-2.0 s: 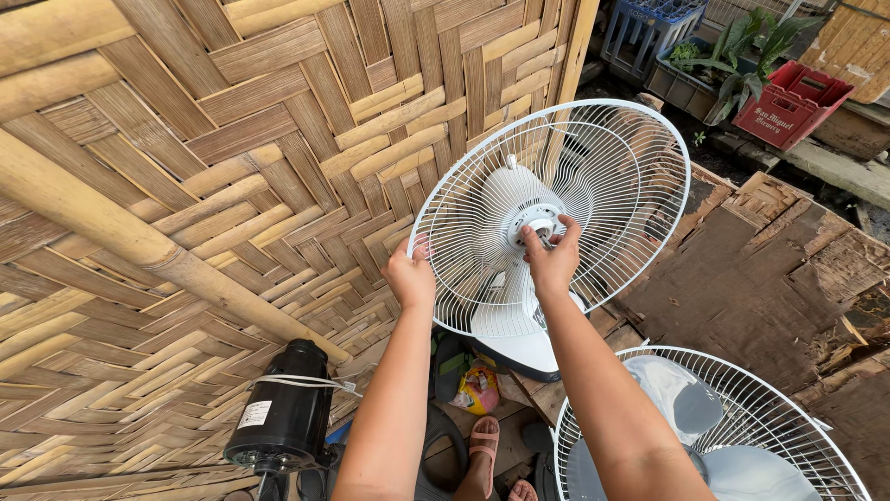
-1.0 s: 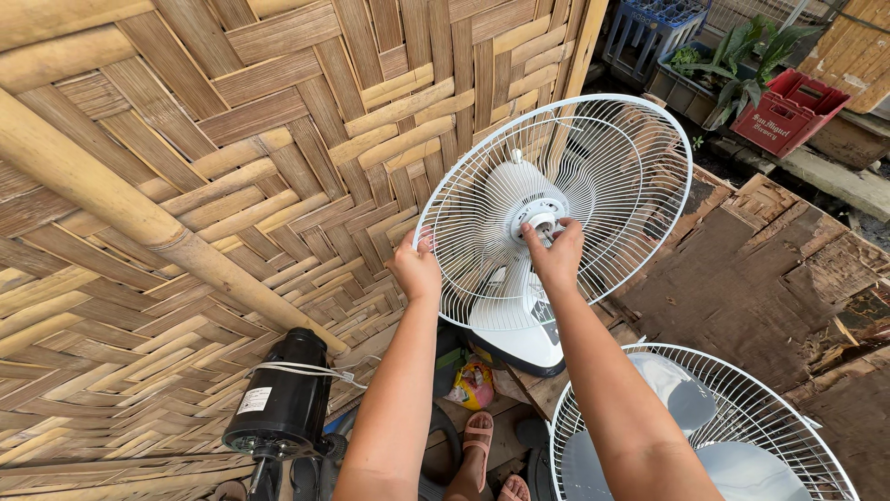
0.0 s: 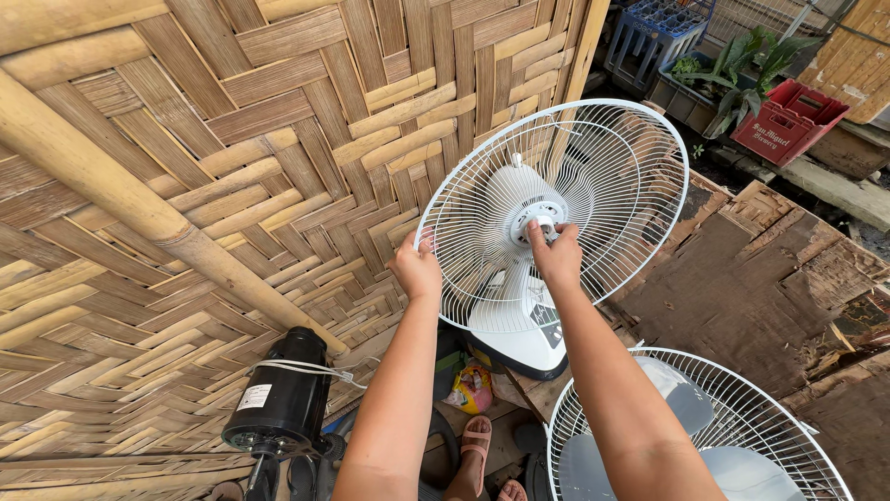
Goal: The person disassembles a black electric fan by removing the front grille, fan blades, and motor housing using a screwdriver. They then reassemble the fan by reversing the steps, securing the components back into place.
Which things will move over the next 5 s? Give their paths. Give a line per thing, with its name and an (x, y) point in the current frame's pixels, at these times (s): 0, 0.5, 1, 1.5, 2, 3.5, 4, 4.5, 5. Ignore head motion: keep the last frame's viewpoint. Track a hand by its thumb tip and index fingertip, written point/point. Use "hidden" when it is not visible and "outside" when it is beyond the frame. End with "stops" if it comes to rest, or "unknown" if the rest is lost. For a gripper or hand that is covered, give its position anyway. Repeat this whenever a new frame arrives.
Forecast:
right hand: (531, 228)/(560, 231) (522, 229)/(565, 216) (524, 246)/(558, 240) (524, 252)/(571, 218) (518, 250)/(560, 220) (526, 245)/(564, 220) (527, 246)/(562, 215) (526, 245)/(556, 211) (523, 249)/(556, 224)

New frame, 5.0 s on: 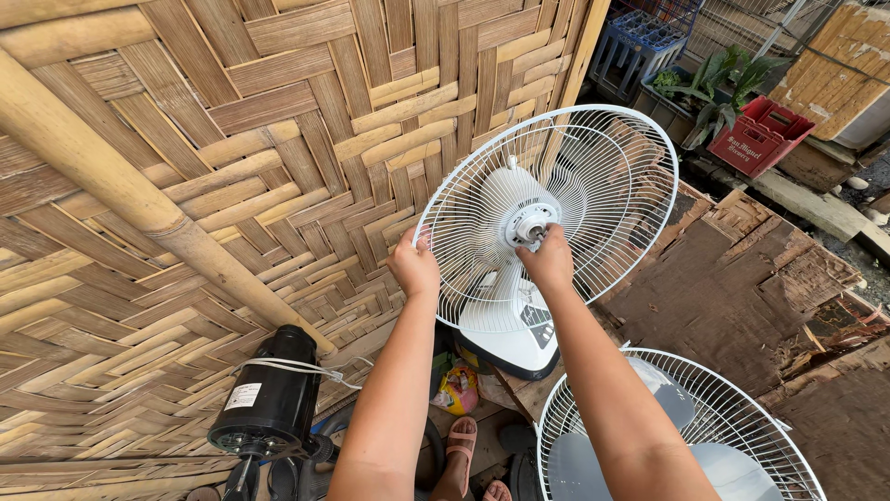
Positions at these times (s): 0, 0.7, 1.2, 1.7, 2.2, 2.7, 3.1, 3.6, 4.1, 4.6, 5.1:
white wire rear fan grille: (545, 216) (544, 216) (545, 218) (545, 216) (544, 215) (544, 213) (550, 208) (557, 200) stops
right hand: (515, 249)/(548, 226) (519, 251)/(549, 217) (518, 234)/(553, 219) (515, 234)/(550, 229) (521, 217)/(548, 234) (536, 212)/(530, 238) (542, 211)/(542, 238) (548, 255)/(543, 247) (527, 211)/(558, 234) (554, 203)/(552, 228) (531, 212)/(557, 231)

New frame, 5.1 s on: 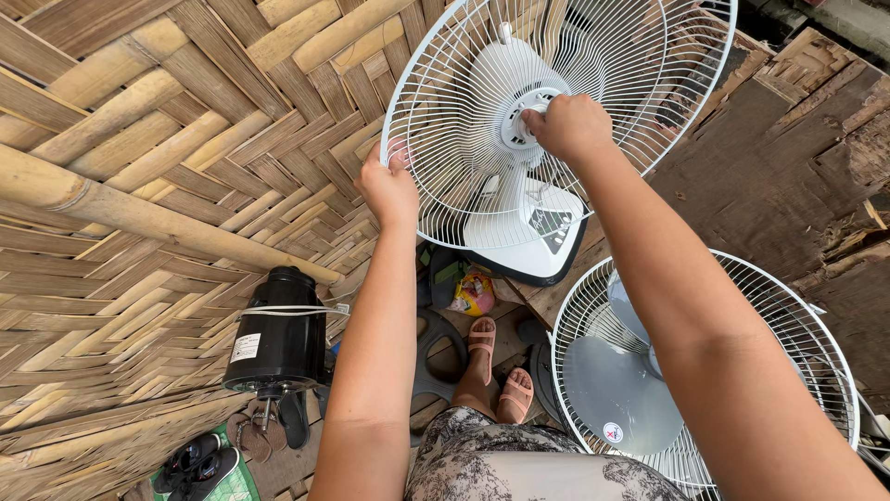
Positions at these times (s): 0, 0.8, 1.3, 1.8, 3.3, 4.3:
white wire rear fan grille: (555, 100) (553, 103) (555, 103) (476, 100) stops
left hand: (399, 157)/(400, 142) (398, 161)/(400, 144) (400, 163)/(404, 148) (421, 190)/(366, 174) (563, 423)/(577, 408) (608, 412)/(608, 406)
right hand: (527, 119)/(560, 137) (541, 114)/(537, 149) (547, 113)/(534, 147) (584, 165)/(567, 178) (649, 468)/(638, 439) (635, 400)/(632, 387)

